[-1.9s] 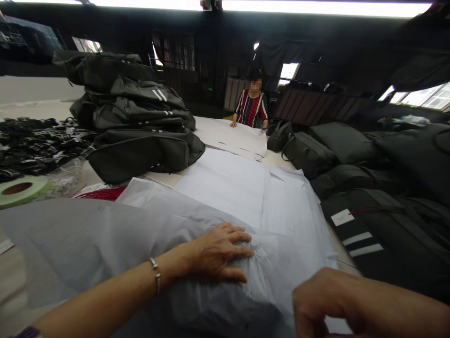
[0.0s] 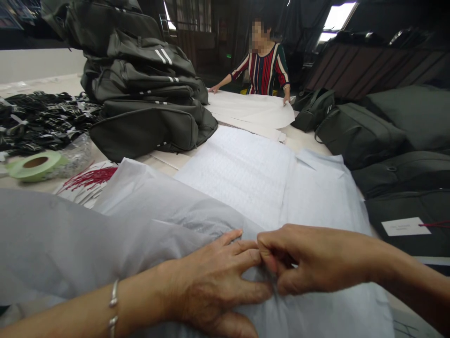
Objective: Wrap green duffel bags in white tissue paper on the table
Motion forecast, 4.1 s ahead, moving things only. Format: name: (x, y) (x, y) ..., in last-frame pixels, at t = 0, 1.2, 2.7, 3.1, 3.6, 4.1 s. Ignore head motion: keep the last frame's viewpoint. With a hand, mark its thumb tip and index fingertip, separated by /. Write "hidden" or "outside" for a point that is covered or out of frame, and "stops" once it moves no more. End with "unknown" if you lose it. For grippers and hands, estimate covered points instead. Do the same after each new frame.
duffel bag wrapped in white tissue paper: (151, 268) (205, 241) (149, 290) (156, 265) (172, 250) (188, 244)
left hand: outside/(269, 298) (251, 320)/(278, 293) outside/(276, 297) (260, 334)/(272, 298) (258, 306)/(267, 296) (253, 301)/(267, 291)
right hand: (294, 296)/(284, 278) (449, 314)/(431, 308) outside (277, 274)/(276, 269) (273, 286)/(260, 244) (277, 236)/(249, 210)

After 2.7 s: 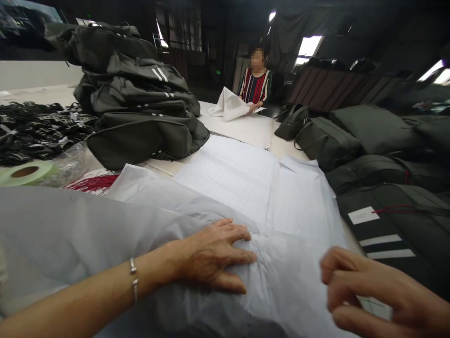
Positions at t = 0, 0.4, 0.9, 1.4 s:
duffel bag wrapped in white tissue paper: (158, 263) (161, 249) (174, 237) (187, 233)
left hand: (245, 298)/(257, 262) (244, 285)/(254, 262) (244, 269)/(251, 263) (241, 272)/(252, 263)
right hand: (315, 310)/(325, 318) (259, 249)/(259, 246) (257, 261)/(246, 230) (260, 222)/(239, 207)

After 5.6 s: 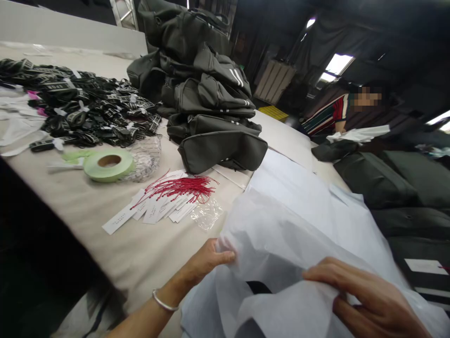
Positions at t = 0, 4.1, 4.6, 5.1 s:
duffel bag wrapped in white tissue paper: (295, 277) (313, 284) (303, 259) (303, 268)
left hand: (236, 256)/(239, 252) (239, 272)/(242, 269) unknown
right hand: (316, 283)/(306, 287) (322, 275)/(331, 283) (314, 264)/(319, 270) (317, 255)/(321, 260)

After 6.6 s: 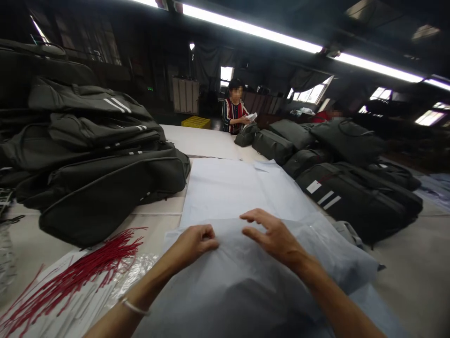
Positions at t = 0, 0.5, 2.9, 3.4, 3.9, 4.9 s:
duffel bag wrapped in white tissue paper: (246, 282) (248, 291) (274, 280) (275, 283) (284, 283) (248, 275)
left hand: (217, 244)/(212, 245) (213, 247)/(206, 246) (262, 273)/(239, 259) (261, 273)/(240, 260) (265, 282)/(251, 267) (261, 297)/(241, 277)
right hand: (245, 232)/(241, 222) (268, 259)/(260, 233) (385, 260)/(382, 261) unknown

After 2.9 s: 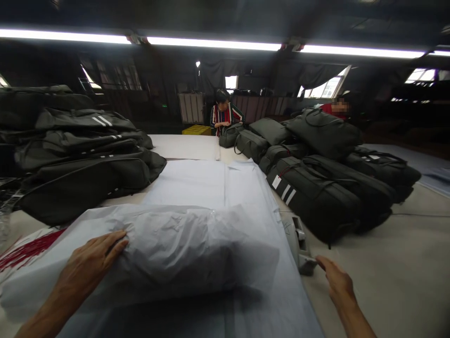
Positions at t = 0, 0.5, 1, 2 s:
duffel bag wrapped in white tissue paper: (155, 255) (151, 257) (143, 253) (118, 245)
left hand: (125, 243)/(125, 234) (123, 242)/(125, 235) (127, 251)/(123, 238) (115, 260)/(115, 246)

